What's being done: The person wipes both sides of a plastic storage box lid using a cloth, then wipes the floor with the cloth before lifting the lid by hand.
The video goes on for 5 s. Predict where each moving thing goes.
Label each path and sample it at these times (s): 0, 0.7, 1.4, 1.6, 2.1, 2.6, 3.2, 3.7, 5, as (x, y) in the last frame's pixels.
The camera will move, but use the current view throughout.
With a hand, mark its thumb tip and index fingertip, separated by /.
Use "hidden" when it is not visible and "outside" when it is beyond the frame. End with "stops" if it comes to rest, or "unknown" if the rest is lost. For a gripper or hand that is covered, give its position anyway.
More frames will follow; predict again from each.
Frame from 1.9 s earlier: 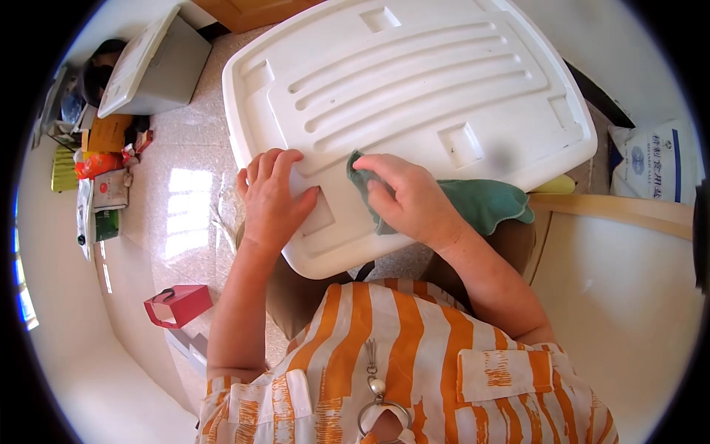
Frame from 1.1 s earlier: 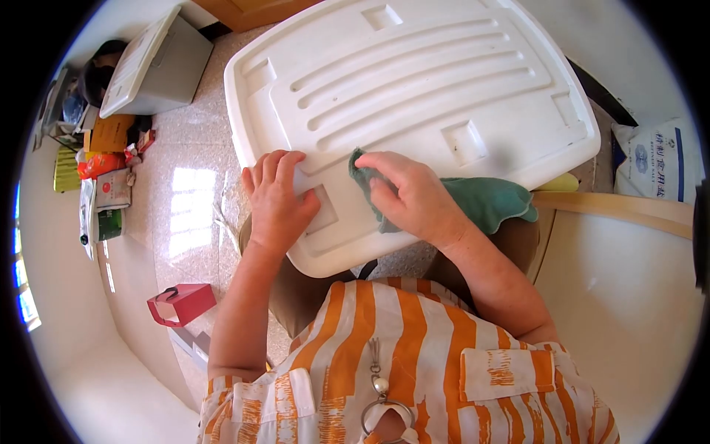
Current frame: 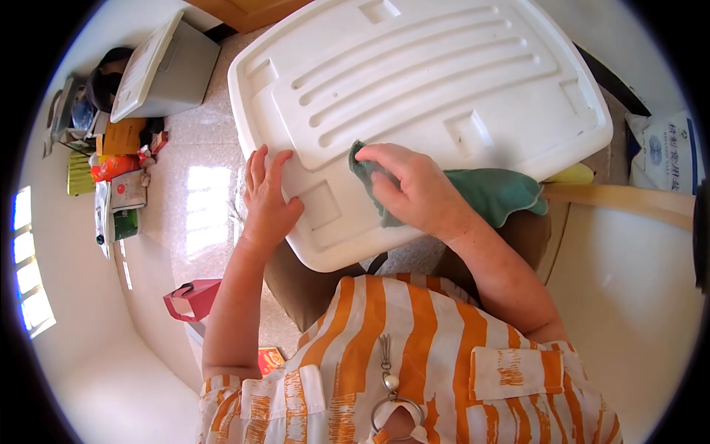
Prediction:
white plastic storage box lid: (412, 98) (417, 98) (415, 99) (413, 100) (413, 99) (409, 98) (369, 111) (363, 115) (483, 75)
green cleaning cloth: (473, 193) (476, 194) (479, 192) (478, 192) (479, 192) (472, 190) (413, 196) (424, 191) (612, 183)
left hand: (289, 201)/(288, 155) (284, 212)/(250, 176) (301, 203)/(266, 180) (299, 202)/(262, 179) (297, 198)/(263, 179) (288, 205)/(269, 178) (285, 196)/(259, 181) (288, 194)/(262, 181) (446, 172)/(465, 154)
right hand: (380, 176)/(365, 155) (380, 177)/(367, 155) (382, 184)/(368, 166) (382, 187)/(369, 169) (381, 186)/(369, 168) (386, 181)/(372, 164) (327, 223)/(326, 224) (354, 205)/(341, 204) (639, 173)/(641, 157)

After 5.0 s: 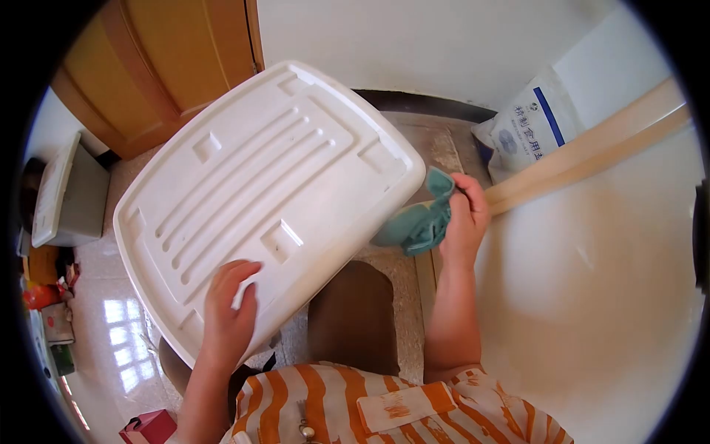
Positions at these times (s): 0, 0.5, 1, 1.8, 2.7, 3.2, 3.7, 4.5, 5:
white plastic storage box lid: (257, 198) (263, 190) (274, 176) (288, 172) (284, 159) (290, 172) (312, 166) (315, 170) (315, 173)
green cleaning cloth: (422, 220) (407, 206) (411, 163) (411, 164) (358, 199) (267, 138) (276, 148) (318, 129) (301, 127)
left hand: (250, 288)/(258, 270) (364, 190)/(371, 183) (381, 184)/(372, 185) (375, 191)/(368, 190) (363, 200)/(366, 193) (272, 94)/(262, 80) (312, 103)/(318, 99) (325, 98)/(334, 94) (331, 142)/(337, 134)
right hand: (451, 192)/(446, 178) (413, 156)/(416, 149) (407, 160)/(411, 152) (407, 162)/(411, 153) (365, 187)/(365, 168) (392, 168)/(394, 159) (393, 169)/(396, 163) stops

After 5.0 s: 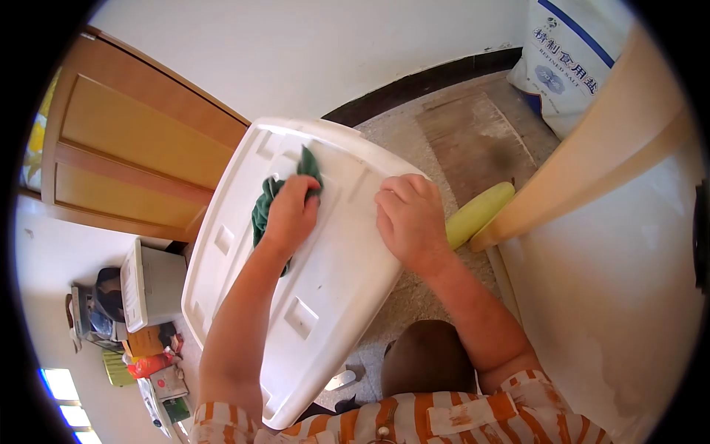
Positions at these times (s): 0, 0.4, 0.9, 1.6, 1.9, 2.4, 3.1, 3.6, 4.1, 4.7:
white plastic storage box lid: (291, 255) (291, 255) (290, 253) (289, 255) (287, 255) (291, 253) (289, 241) (287, 238) (284, 239) (287, 234)
green cleaning cloth: (273, 202) (276, 227) (274, 205) (265, 224) (263, 221) (348, 184) (278, 188) (278, 166) (261, 163) (260, 160)
left hand: (314, 198)/(316, 187) (280, 195)/(284, 179) (301, 222)/(316, 206) (286, 252)/(298, 236) (303, 223)/(314, 207) (333, 190)/(342, 164) (280, 143)/(293, 119) (327, 154)/(336, 132) (306, 140)/(305, 129) (303, 132)/(297, 131)
right hand: (386, 208)/(385, 205) (388, 209)/(388, 206) (387, 210)/(387, 207) (385, 211)/(386, 206) (386, 210)/(387, 207) (400, 210)/(393, 202) stops

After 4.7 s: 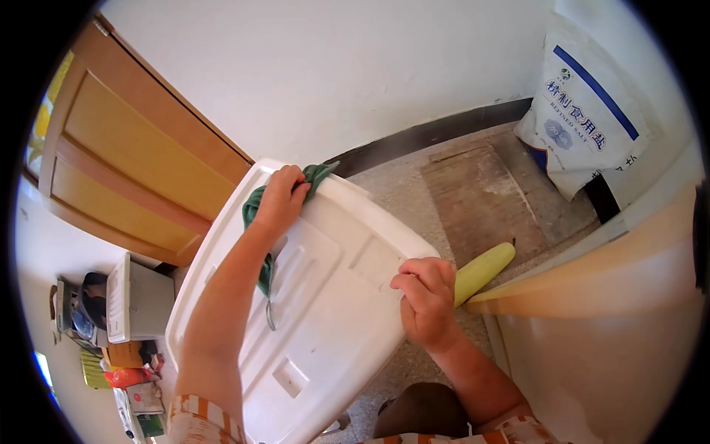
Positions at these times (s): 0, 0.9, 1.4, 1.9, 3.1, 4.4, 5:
white plastic storage box lid: (285, 302) (292, 301) (289, 301) (291, 302) (296, 302) (297, 311) (291, 312)
green cleaning cloth: (260, 209) (265, 237) (265, 243) (268, 246) (335, 172) (298, 226) (277, 228)
left hand: (307, 184)/(301, 182) (294, 185)/(290, 183) (307, 184)/(294, 184) (306, 172)/(297, 172) (331, 162)/(324, 163) (360, 235)/(359, 235) (339, 226)/(342, 216)

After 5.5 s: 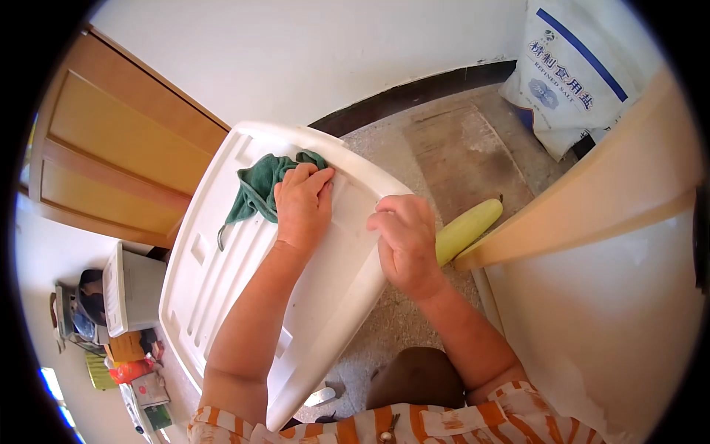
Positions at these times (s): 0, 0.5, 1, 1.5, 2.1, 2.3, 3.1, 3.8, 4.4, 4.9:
white plastic storage box lid: (271, 261) (271, 262) (271, 262) (271, 261) (273, 258) (274, 257) (267, 262) (253, 277) (255, 280) (244, 288)
green cleaning cloth: (264, 183) (268, 183) (260, 183) (274, 183) (279, 185) (280, 184) (285, 194) (271, 195) (246, 228) (239, 235)
left hand: (328, 185)/(333, 174) (337, 187)/(340, 180) (326, 166)/(318, 163) (332, 209)/(344, 190) (342, 216)/(355, 185) (348, 214)/(358, 184) (350, 225)/(371, 215) (329, 231)/(343, 235) (235, 279)/(243, 275) (234, 278)/(236, 270)
right hand: (386, 230)/(378, 228) (385, 231)/(379, 228) (387, 230)/(378, 227) (387, 229)/(378, 225) (389, 227)/(381, 224) (389, 224)/(381, 221) (392, 227)/(377, 222) (393, 225)/(378, 223) (392, 220)/(375, 215) (276, 239)/(261, 211)

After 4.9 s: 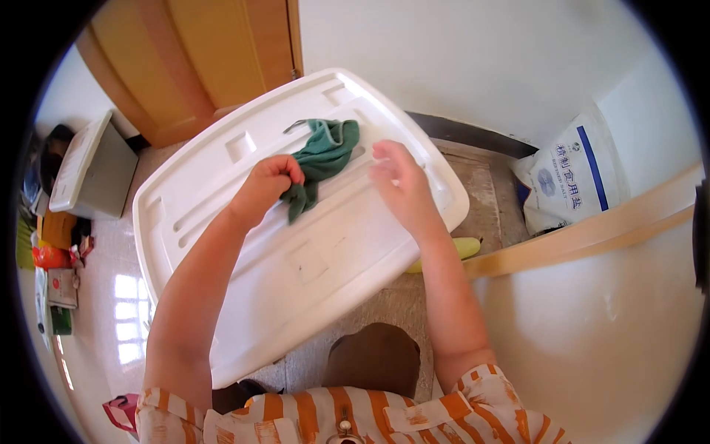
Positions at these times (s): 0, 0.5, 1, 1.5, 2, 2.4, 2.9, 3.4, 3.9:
white plastic storage box lid: (291, 205) (275, 214) (275, 218) (273, 217) (274, 222) (277, 222) (280, 215) (277, 216) hidden
green cleaning cloth: (319, 155) (368, 182) (330, 235) (416, 191) (454, 297) (451, 319) (389, 264) (462, 203) (433, 193)
left hand: (284, 191)/(295, 184) (233, 202)/(239, 181) (243, 212)/(253, 192) stops
right hand: (375, 176)/(378, 149) (377, 146)/(405, 119) (333, 267)/(320, 251) (428, 200)/(424, 177) (464, 285)/(467, 271) (479, 298)/(477, 295) (371, 281)/(380, 268) (474, 192)/(480, 184) (437, 203)/(439, 191)

